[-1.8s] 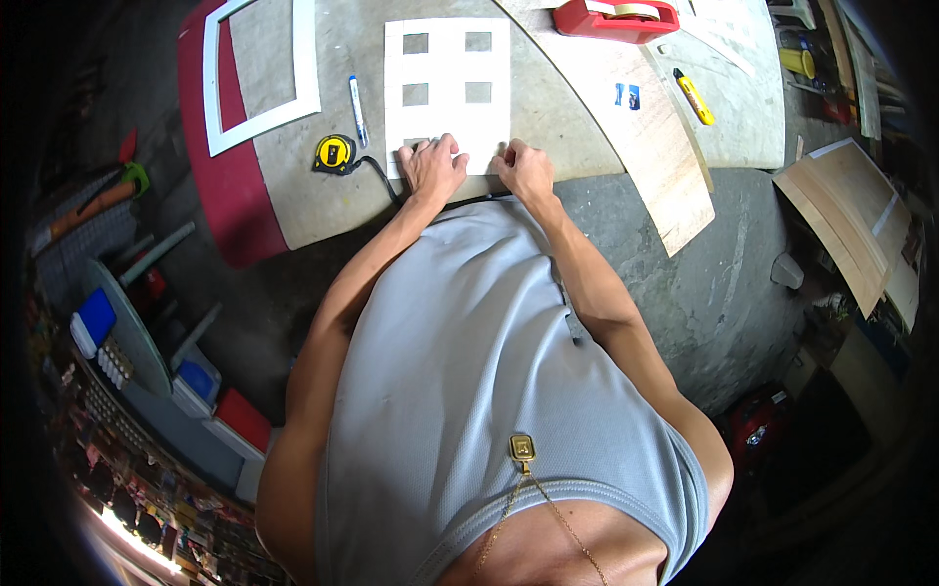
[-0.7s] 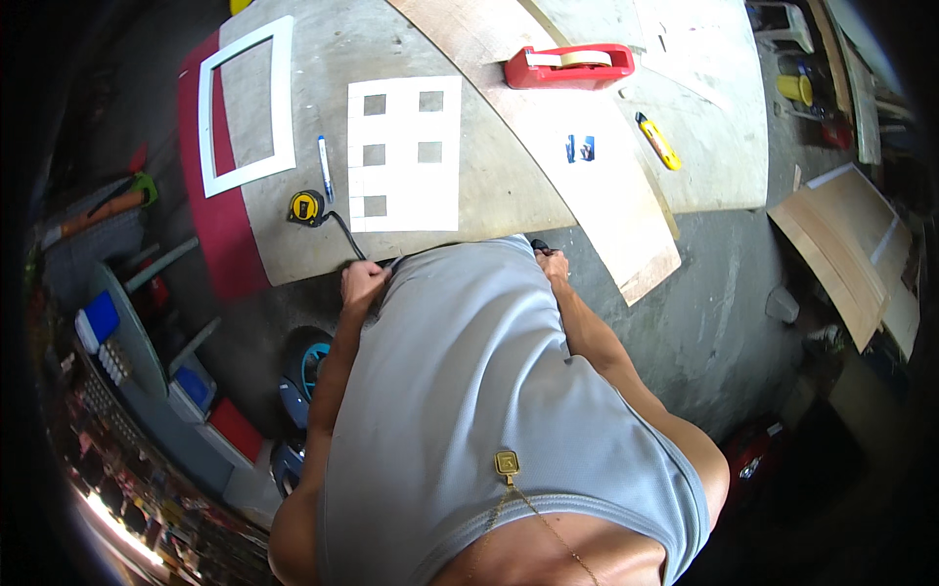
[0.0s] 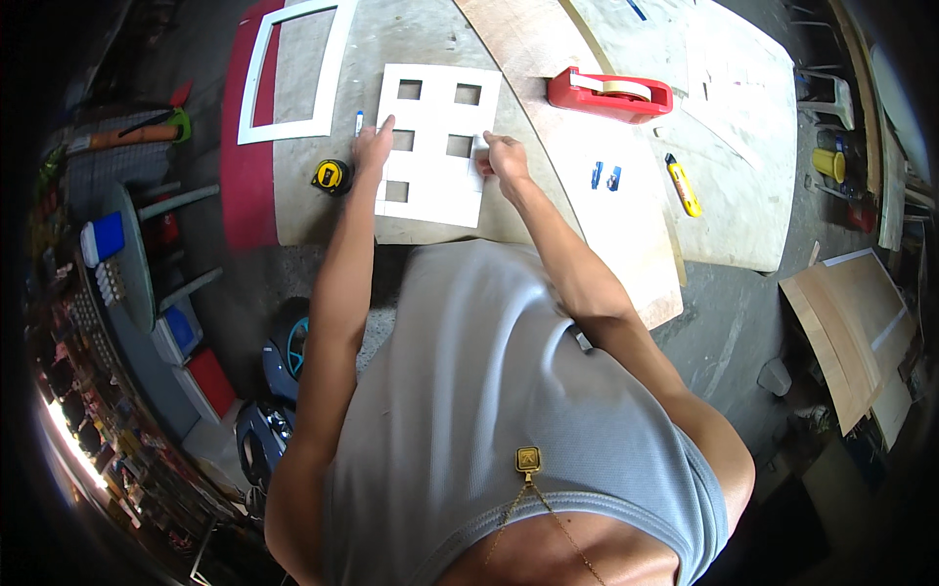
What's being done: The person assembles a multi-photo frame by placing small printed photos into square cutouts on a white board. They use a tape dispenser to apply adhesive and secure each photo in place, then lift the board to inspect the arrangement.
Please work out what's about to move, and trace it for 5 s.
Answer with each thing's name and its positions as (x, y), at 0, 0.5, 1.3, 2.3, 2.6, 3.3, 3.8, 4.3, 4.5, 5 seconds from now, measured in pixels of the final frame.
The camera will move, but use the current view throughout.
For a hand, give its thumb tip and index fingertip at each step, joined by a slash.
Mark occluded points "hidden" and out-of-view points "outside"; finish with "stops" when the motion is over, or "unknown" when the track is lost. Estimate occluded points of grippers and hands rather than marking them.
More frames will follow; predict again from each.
white board with six square cutouts: (431, 144) (432, 164) (442, 165) (442, 165) (442, 165) (442, 165) (446, 168) (480, 164) stops
small blue printed photo: hidden hidden (612, 175) (496, 180) (487, 181) (421, 151) (405, 135) (395, 122) (408, 128) (399, 129)
left hand: (391, 119)/(375, 132) (356, 195)/(355, 171) (406, 270)/(396, 267) (487, 205)/(485, 158) (479, 200)/(478, 165) (416, 173)/(407, 142) (410, 156)/(393, 132) (399, 142)/(383, 115) (405, 146)/(396, 116) (394, 145)/(384, 114)
right hand: (484, 133)/(481, 143) (506, 169)/(512, 148) (613, 197)/(620, 165) (511, 196)/(509, 167) (504, 195)/(500, 166) (537, 187)/(544, 167) (497, 145)/(503, 138) (544, 138)/(541, 140) (548, 145)/(546, 145) (606, 202)/(611, 166)

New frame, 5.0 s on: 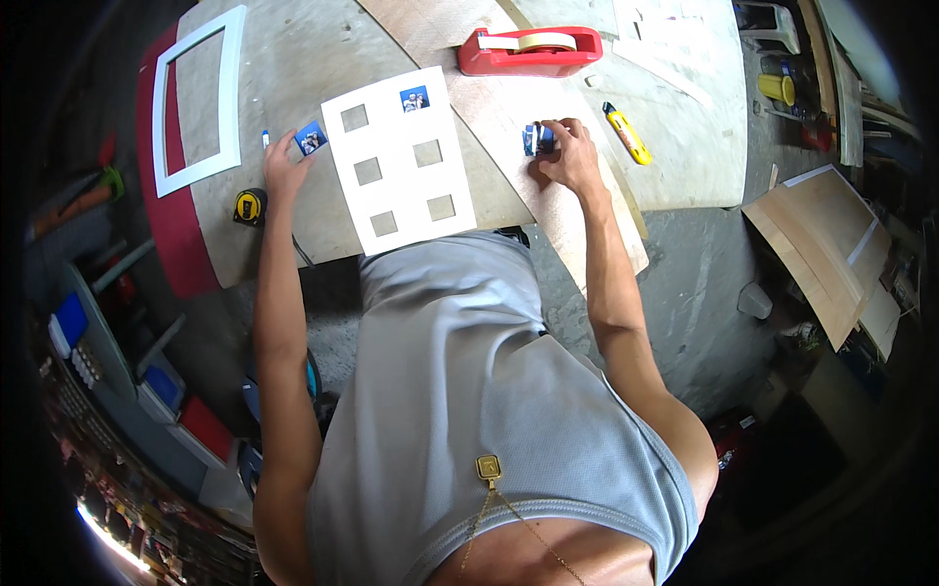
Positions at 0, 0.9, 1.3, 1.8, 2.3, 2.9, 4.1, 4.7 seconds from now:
small blue printed photo: hidden (536, 141) (527, 143) (497, 126) (498, 129) (349, 121) hidden (348, 118)
small blue printed photo: (543, 138) (563, 158) (559, 160) (556, 148) (538, 146) (534, 140) (550, 150) (552, 157)
left hand: (310, 157)/(292, 127) (516, 154)/(526, 121) (519, 158)/(526, 130) (482, 138)/(484, 112) (484, 143)/(485, 113) (344, 135)/(336, 110) (393, 137)/(384, 101) (520, 156)/(524, 130)
right hand: (545, 164)/(544, 126) (563, 176)/(576, 149) (560, 179)/(570, 154) (558, 165)/(566, 138) (547, 163)/(549, 135) (543, 160)/(537, 125) (555, 168)/(560, 139) (558, 174)/(563, 146)

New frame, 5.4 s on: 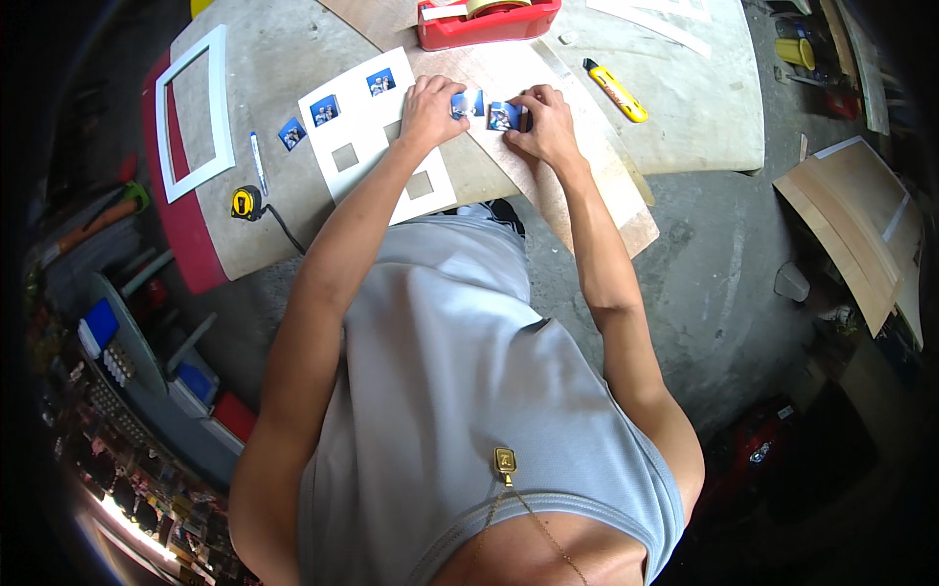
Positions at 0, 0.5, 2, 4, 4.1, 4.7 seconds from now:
small blue printed photo: (292, 133) (292, 133) (471, 148) stops
small blue printed photo: (468, 104) (461, 103) (461, 102) (461, 113) (461, 112) (335, 143)
small blue printed photo: hidden (541, 124) (507, 144) stops
left hand: (462, 120)/(462, 91) (450, 119)/(450, 85) (463, 165)/(469, 133) (455, 128)/(458, 100) (455, 128)/(458, 100) (337, 156)/(324, 134)
right hand: (513, 135)/(515, 105) (547, 144)/(548, 111) (516, 164)/(515, 132) (505, 137)/(502, 107) (505, 137)/(503, 107) (461, 138)/(463, 117)

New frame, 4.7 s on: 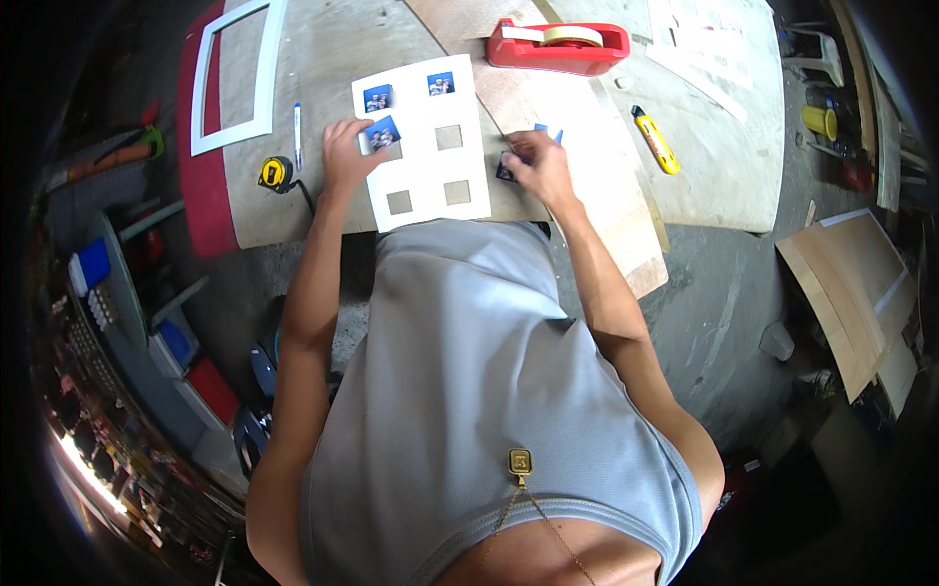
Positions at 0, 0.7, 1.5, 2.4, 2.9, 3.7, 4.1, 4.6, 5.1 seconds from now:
white board with six square cutouts: (420, 144) (420, 143) (408, 143) (681, 131) (619, 135) (471, 150) (470, 152) (470, 154) (466, 159)
small blue printed photo: (379, 98) (379, 98) (330, 146) (371, 151) (381, 128) (409, 73) (412, 75) (406, 76) (398, 82)
small blue printed photo: (381, 133) (334, 143) (322, 144) (367, 134) (496, 158) hidden hidden hidden hidden
left hand: (379, 147)/(372, 122) (341, 149)/(326, 129) (331, 156)/(320, 140) (379, 169)/(375, 146) (493, 172)/(505, 138) (379, 57)/(408, 48) (410, 78)/(409, 57) (402, 79)/(405, 57) (392, 83)/(399, 61)
right hand: (507, 157)/(512, 136) (470, 134)/(483, 116) (472, 104)/(464, 106) (766, 189)/(753, 168) (714, 157)/(692, 144) (572, 103)/(552, 102) (582, 92)/(572, 87) (431, 23)/(428, 19) (430, 22)/(425, 29)

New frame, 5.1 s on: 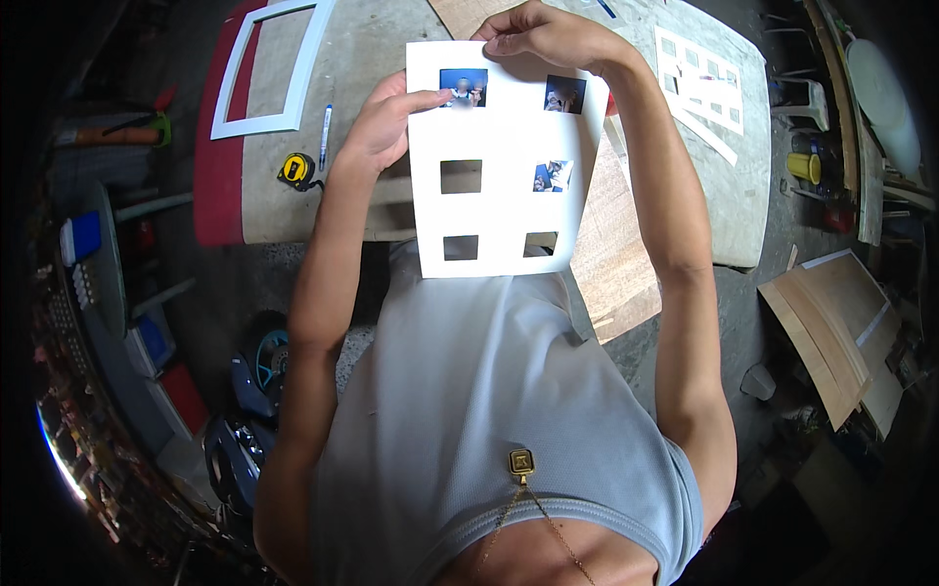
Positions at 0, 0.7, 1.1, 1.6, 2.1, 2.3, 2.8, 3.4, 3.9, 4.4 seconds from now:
left hand: (444, 93)/(449, 76) (417, 95)/(436, 80) (455, 105)/(448, 85) (436, 107)/(443, 91) (421, 104)/(436, 91) (429, 104)/(438, 91) (437, 104)/(442, 90) (426, 109)/(438, 95) stops

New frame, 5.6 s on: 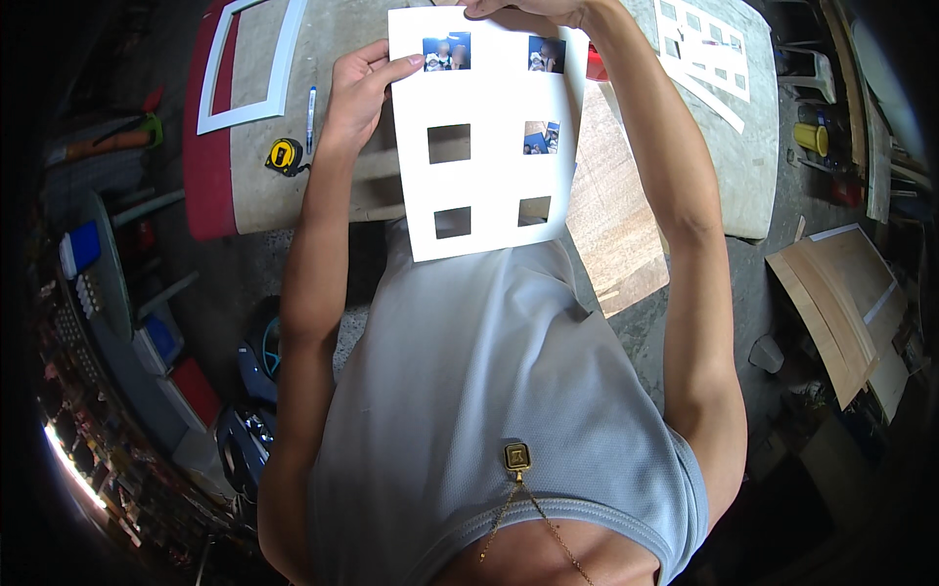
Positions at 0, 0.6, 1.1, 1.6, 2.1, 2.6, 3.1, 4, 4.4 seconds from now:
white board with six square cutouts: (493, 138) (496, 142) (488, 131) (488, 133) (481, 123) (439, 102) (431, 93) (417, 76) (422, 88)
small blue printed photo: (448, 53) (446, 56) (440, 40) (439, 46) (433, 38) (399, 31) (395, 27) (379, 4) (382, 10)
left hand: (418, 60)/(421, 45) (411, 69)/(415, 49) (403, 57)/(408, 33) (403, 60)/(410, 39) (396, 54)/(401, 33) (367, 47)/(369, 27) (361, 42)/(364, 24) (343, 20)/(347, 2) (345, 24)/(352, 7)
right hand: (468, 9)/(459, 15) (473, 9)/(463, 14) (473, 7)/(463, 12) (471, 3)/(462, 4) outside/(461, 3) outside outside outside outside

